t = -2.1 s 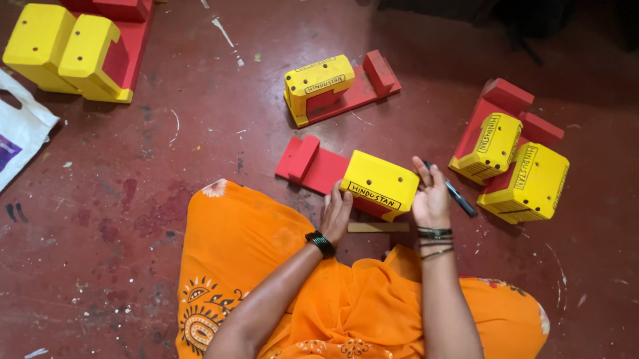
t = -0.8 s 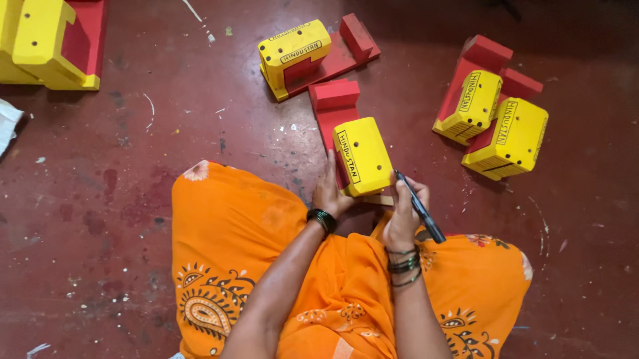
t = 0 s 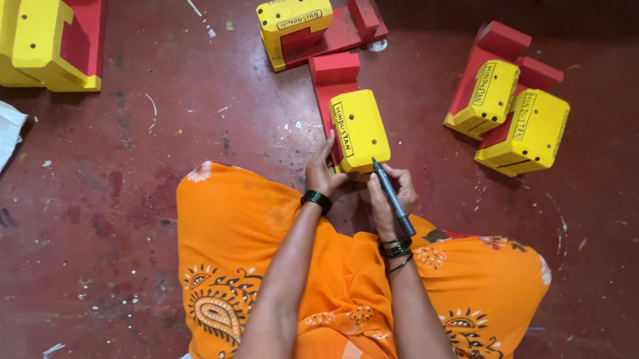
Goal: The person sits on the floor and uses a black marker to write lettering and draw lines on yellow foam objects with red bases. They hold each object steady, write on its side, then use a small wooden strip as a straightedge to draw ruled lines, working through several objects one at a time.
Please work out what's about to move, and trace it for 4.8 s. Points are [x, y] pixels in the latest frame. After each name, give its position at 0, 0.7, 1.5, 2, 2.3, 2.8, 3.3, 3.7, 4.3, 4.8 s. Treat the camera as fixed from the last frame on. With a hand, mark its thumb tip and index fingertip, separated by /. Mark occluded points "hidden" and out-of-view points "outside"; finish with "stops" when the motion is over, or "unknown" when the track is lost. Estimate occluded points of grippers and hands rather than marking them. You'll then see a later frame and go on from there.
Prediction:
black marker: [393, 197] [397, 198] [395, 198] [396, 200] [395, 200] [397, 199] [397, 199] [396, 198] [397, 200] [411, 200]
left hand: [351, 171]/[332, 128] [357, 176]/[338, 132] [362, 175]/[337, 133] [365, 177]/[339, 135] [365, 176]/[340, 134] [365, 176]/[340, 135] [359, 177]/[340, 134] [365, 176]/[340, 133] stops
right hand: [374, 173]/[384, 169] [377, 175]/[385, 174] [374, 176]/[383, 173] [377, 178]/[384, 176] [377, 179]/[384, 175] [378, 177]/[385, 174] [378, 179]/[386, 175] [378, 177]/[385, 173] [379, 178]/[387, 176] [393, 177]/[400, 174]

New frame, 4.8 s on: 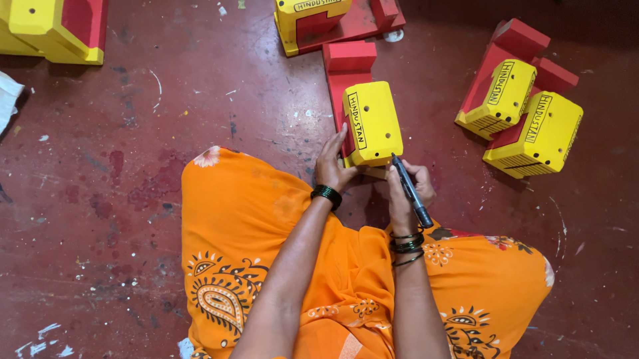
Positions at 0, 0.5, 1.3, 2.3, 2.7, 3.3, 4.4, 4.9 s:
black marker: [411, 190] [410, 186] [408, 185] [407, 185] [407, 185] [407, 185] [416, 187] [432, 188]
right hand: [394, 167]/[401, 164] [391, 164]/[400, 162] [390, 163]/[398, 162] [390, 163]/[398, 160] [389, 163]/[397, 161] [391, 162]/[398, 161] [397, 164]/[404, 163] [411, 165]/[418, 165]

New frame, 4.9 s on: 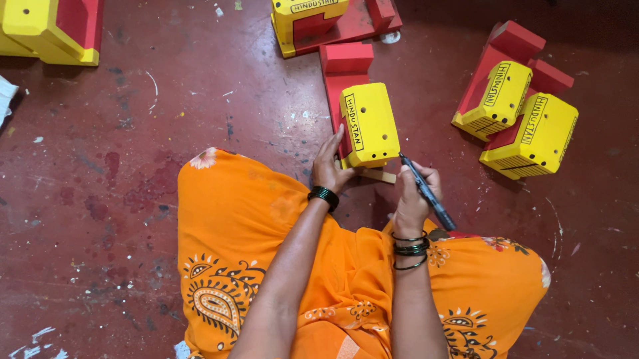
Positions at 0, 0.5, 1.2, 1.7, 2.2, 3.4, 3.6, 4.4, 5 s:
yellow toy truck with red base: [363, 111] [362, 111] [380, 127] [389, 123] [394, 115] [404, 104] stops
black marker: [427, 191] [443, 180] [424, 200] [457, 171] [427, 146] stops
left hand: [360, 169]/[341, 121] [374, 178]/[337, 116] [367, 189]/[354, 117] [383, 170]/[349, 128] [384, 160]/[340, 113] [396, 149]/[356, 104] [393, 149]/[354, 104] [393, 153]/[356, 104] [395, 154]/[356, 105]
right hand: [406, 168]/[413, 168] [438, 150]/[426, 141] [411, 175]/[403, 165] [424, 161]/[428, 149] [390, 146]/[394, 142] [393, 142]/[399, 135] stops

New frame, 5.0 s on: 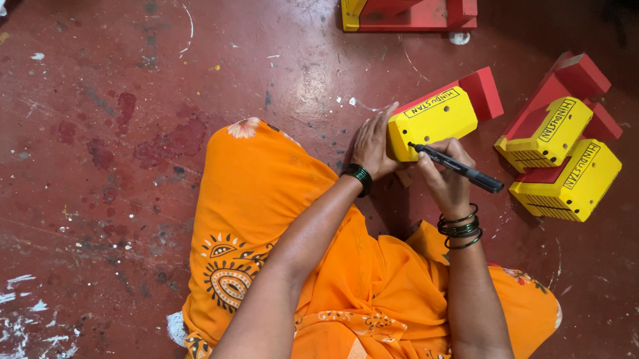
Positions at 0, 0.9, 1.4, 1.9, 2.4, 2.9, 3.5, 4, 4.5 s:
yellow toy truck with red base: [442, 118] [436, 118] [418, 128] [416, 130] [418, 138] [419, 139] [418, 137] [416, 130] [412, 128]
black marker: [456, 167] [502, 190] [450, 207] [413, 203] [399, 200] [397, 196] [393, 195] [413, 193] [400, 187]
left hand: [416, 162]/[393, 100] [411, 156]/[390, 108] [368, 151]/[379, 95] [378, 157]/[374, 89] [374, 146]/[370, 103] [375, 149]/[372, 105] [371, 143]/[372, 101] [378, 151]/[369, 86] [374, 154]/[357, 85]
right hand: [421, 153]/[430, 149] [481, 166]/[483, 167] [432, 182]/[438, 180] [399, 171]/[409, 171] [388, 168]/[400, 165] [385, 166]/[397, 163] [383, 165]/[393, 165] [401, 163]/[407, 160] [389, 164]/[396, 164]

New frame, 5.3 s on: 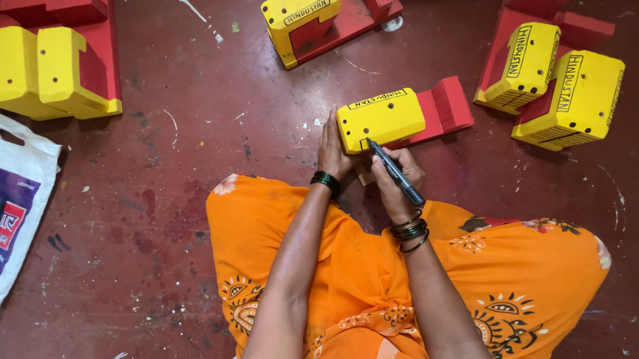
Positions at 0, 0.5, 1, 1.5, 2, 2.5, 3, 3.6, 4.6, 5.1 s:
black marker: [395, 173] [410, 167] [427, 162] [438, 157] [442, 157] [442, 158] [442, 164] [444, 166] [422, 175] [409, 179]
left hand: [369, 151]/[331, 104] [374, 157]/[330, 104] [374, 157]/[331, 104] [375, 157]/[332, 103] [376, 158]/[332, 103] [376, 157]/[333, 103] [376, 157]/[333, 103] stops
right hand: [376, 157]/[382, 152] [393, 151]/[398, 150] [410, 144]/[416, 145] [422, 142]/[428, 142] [425, 141]/[433, 141] [426, 142]/[433, 141] [426, 148]/[433, 148] [428, 149]/[434, 149] [403, 158]/[412, 158] [390, 163]/[397, 161]

